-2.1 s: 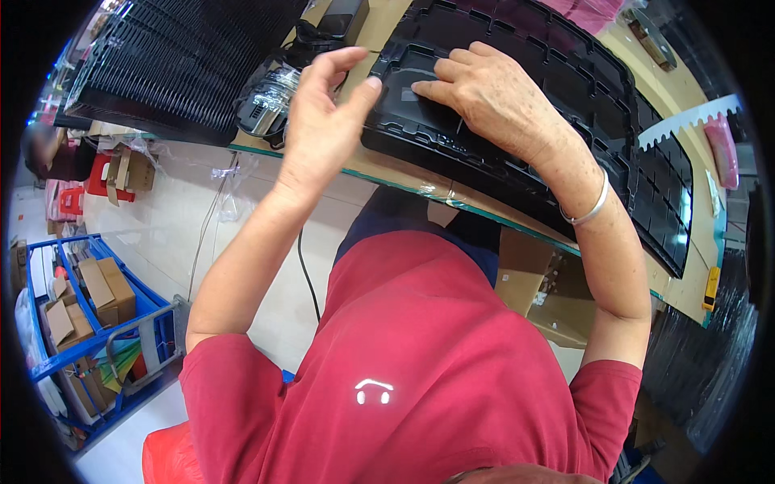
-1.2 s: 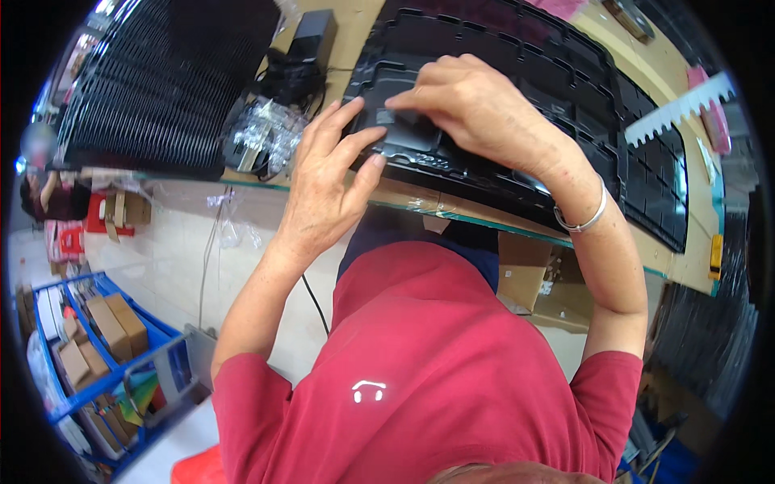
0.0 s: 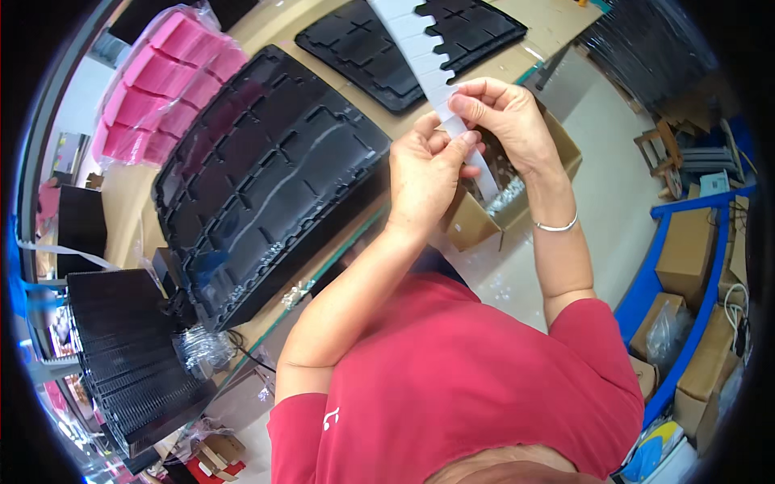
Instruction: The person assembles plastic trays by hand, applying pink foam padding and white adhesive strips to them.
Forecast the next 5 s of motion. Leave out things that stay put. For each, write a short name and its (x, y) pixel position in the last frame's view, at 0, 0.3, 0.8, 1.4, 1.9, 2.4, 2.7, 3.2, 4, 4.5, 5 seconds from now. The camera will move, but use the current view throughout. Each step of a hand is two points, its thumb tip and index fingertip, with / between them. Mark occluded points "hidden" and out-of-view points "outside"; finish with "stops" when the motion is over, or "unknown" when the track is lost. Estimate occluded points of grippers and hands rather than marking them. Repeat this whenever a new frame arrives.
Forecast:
long white notched adhesive strip: (424, 58) (457, 57) outside outside outside outside outside outside outside outside (582, 7)
left hand: (473, 129)/(460, 108) (475, 137)/(478, 130) (522, 158)/(520, 160) (521, 172)/(516, 177) (527, 174)/(521, 180) (543, 183)/(536, 187) (546, 208)/(545, 205) (538, 195)/(530, 195) (528, 177)/(521, 179) (533, 183)/(526, 185) (547, 197)/(535, 199)
right hand: (454, 100)/(451, 98) (483, 116)/(486, 114) (357, 130)/(358, 122) (353, 145)/(348, 136) (353, 151)/(352, 139) (349, 152)/(354, 139) (350, 137)/(355, 128) (349, 140)/(359, 134) (366, 158)/(354, 136) (356, 149)/(359, 136) (354, 150)/(355, 140)

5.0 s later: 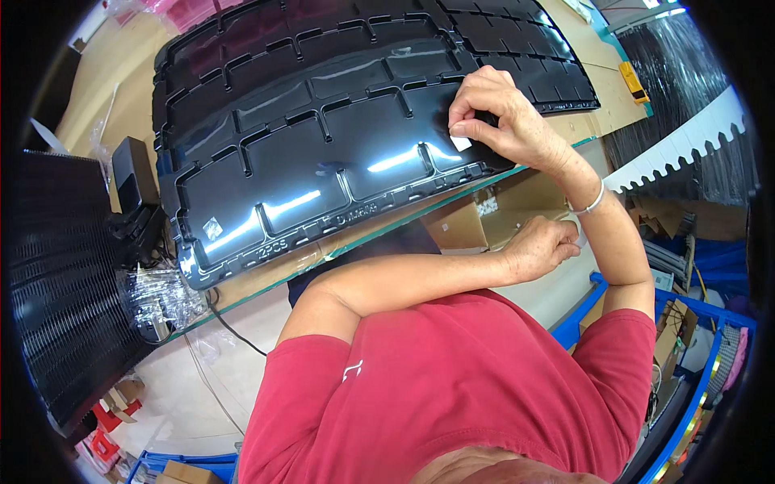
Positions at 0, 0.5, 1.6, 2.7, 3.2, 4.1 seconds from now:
long white notched adhesive strip: (673, 148) (653, 103) hidden hidden hidden hidden
left hand: (574, 248)/(564, 244) (557, 218)/(553, 215) unknown
right hand: (458, 131)/(465, 122) (583, 178)/(594, 172) unknown

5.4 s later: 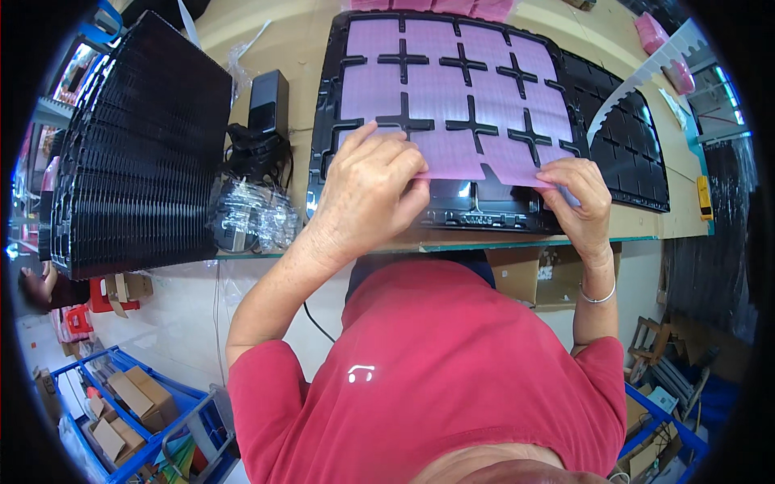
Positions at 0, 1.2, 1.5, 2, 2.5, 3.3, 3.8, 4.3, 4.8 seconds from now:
pink foam padding sheet: (454, 99) (455, 122) stops
left hand: (414, 179)/(413, 168) (413, 202)/(402, 175) (430, 214)/(434, 165) (422, 263)/(432, 187) (390, 246)/(356, 164) (419, 158)/(389, 97) (416, 84)/(385, 46) (403, 64)/(354, 35) (396, 55)/(355, 28)
right hand: (542, 186)/(546, 176) (527, 216)/(538, 193) (517, 226)/(522, 173) (515, 244)/(511, 186) (551, 245)/(564, 205) (528, 159)/(542, 113) (507, 97)/(526, 60) (518, 83)/(541, 54) (520, 83)/(541, 55)

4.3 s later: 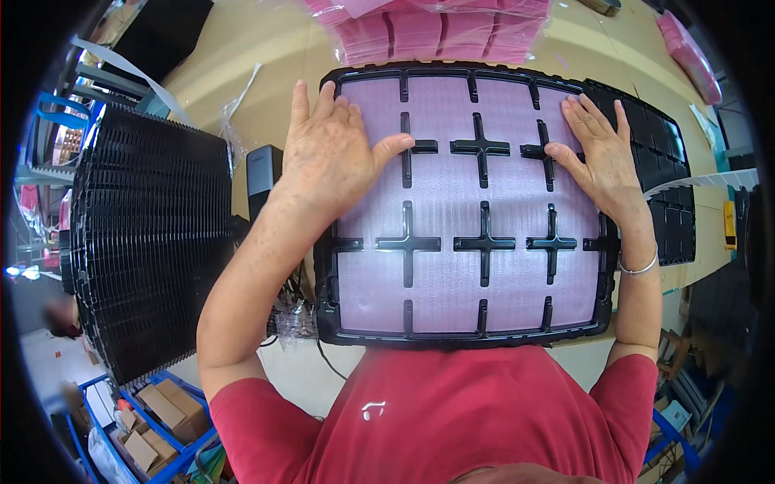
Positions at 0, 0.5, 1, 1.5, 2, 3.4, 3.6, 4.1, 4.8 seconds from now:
black plastic tray: (466, 194) (466, 194) (466, 194) (466, 194) (466, 194) (485, 189) (478, 204) stops
left hand: (409, 141)/(349, 97) (400, 125)/(350, 85) (378, 120)/(345, 96) unknown
right hand: (547, 149)/(573, 103) (548, 148)/(573, 103) (568, 143)/(579, 106) (564, 133)/(568, 96) (571, 124)/(580, 94) (622, 227)/(621, 217) (591, 166)/(598, 121) (568, 141)/(576, 108) (571, 136)/(581, 102)

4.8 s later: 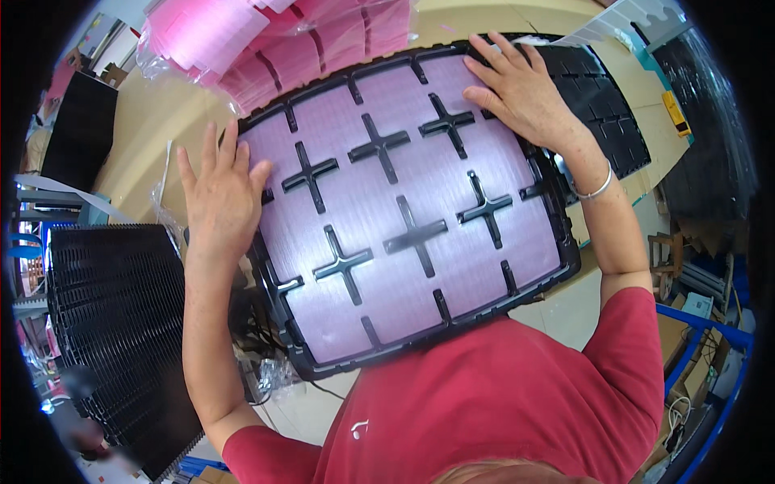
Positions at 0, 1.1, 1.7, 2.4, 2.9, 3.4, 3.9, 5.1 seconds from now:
black plastic tray: (400, 194) (400, 194) (400, 194) (400, 194) (400, 194) (402, 189) (400, 182) (585, 101)
left hand: (255, 160)/(233, 140) (322, 364)/(293, 334) (344, 351)/(305, 315) (367, 348)/(321, 305) (346, 358)/(302, 318) (266, 332)/(246, 287) (263, 337)/(244, 288) (253, 364)/(244, 322)
right hand: (471, 88)/(471, 50) (558, 261)/(553, 236) (564, 256)/(557, 225) (586, 239)/(571, 203) (583, 232)/(572, 202) (580, 195)/(555, 194) (582, 159)/(555, 166) (553, 137)/(554, 139)

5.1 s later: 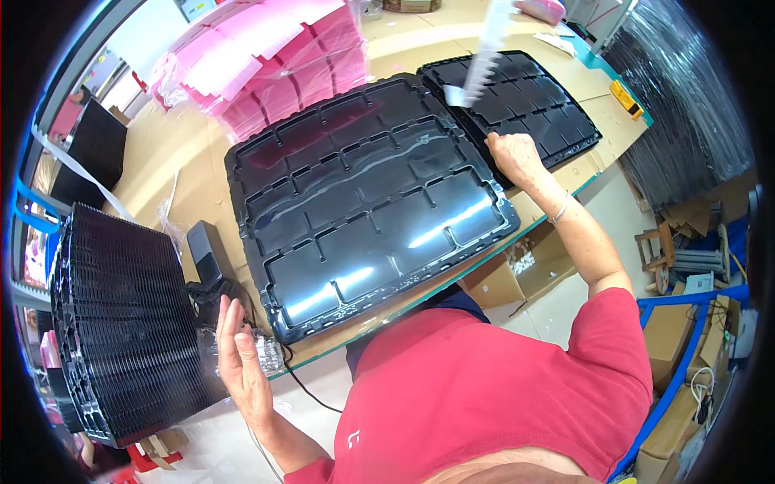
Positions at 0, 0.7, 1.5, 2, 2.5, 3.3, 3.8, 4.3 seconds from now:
long white notched adhesive strip: (487, 51) (487, 51) (487, 51) (487, 51) (509, 111) (526, 127) (514, 93) (515, 99)
black plastic tray: (518, 106) (515, 107) (515, 108) (496, 115) stops
left hand: (236, 329)/(233, 301) (223, 330)/(210, 308) (245, 321)/(220, 292) (361, 254)/(345, 204) (521, 159)/(492, 139) (562, 245)/(548, 241) (544, 265)/(533, 259) (545, 270)/(535, 261)
right hand: (494, 143)/(496, 145) (481, 154)/(487, 157) (475, 162)/(486, 150) (480, 129)/(478, 115) (521, 143)/(517, 142) (553, 80)/(543, 77) (394, 91)/(398, 87) (394, 95)/(396, 91)

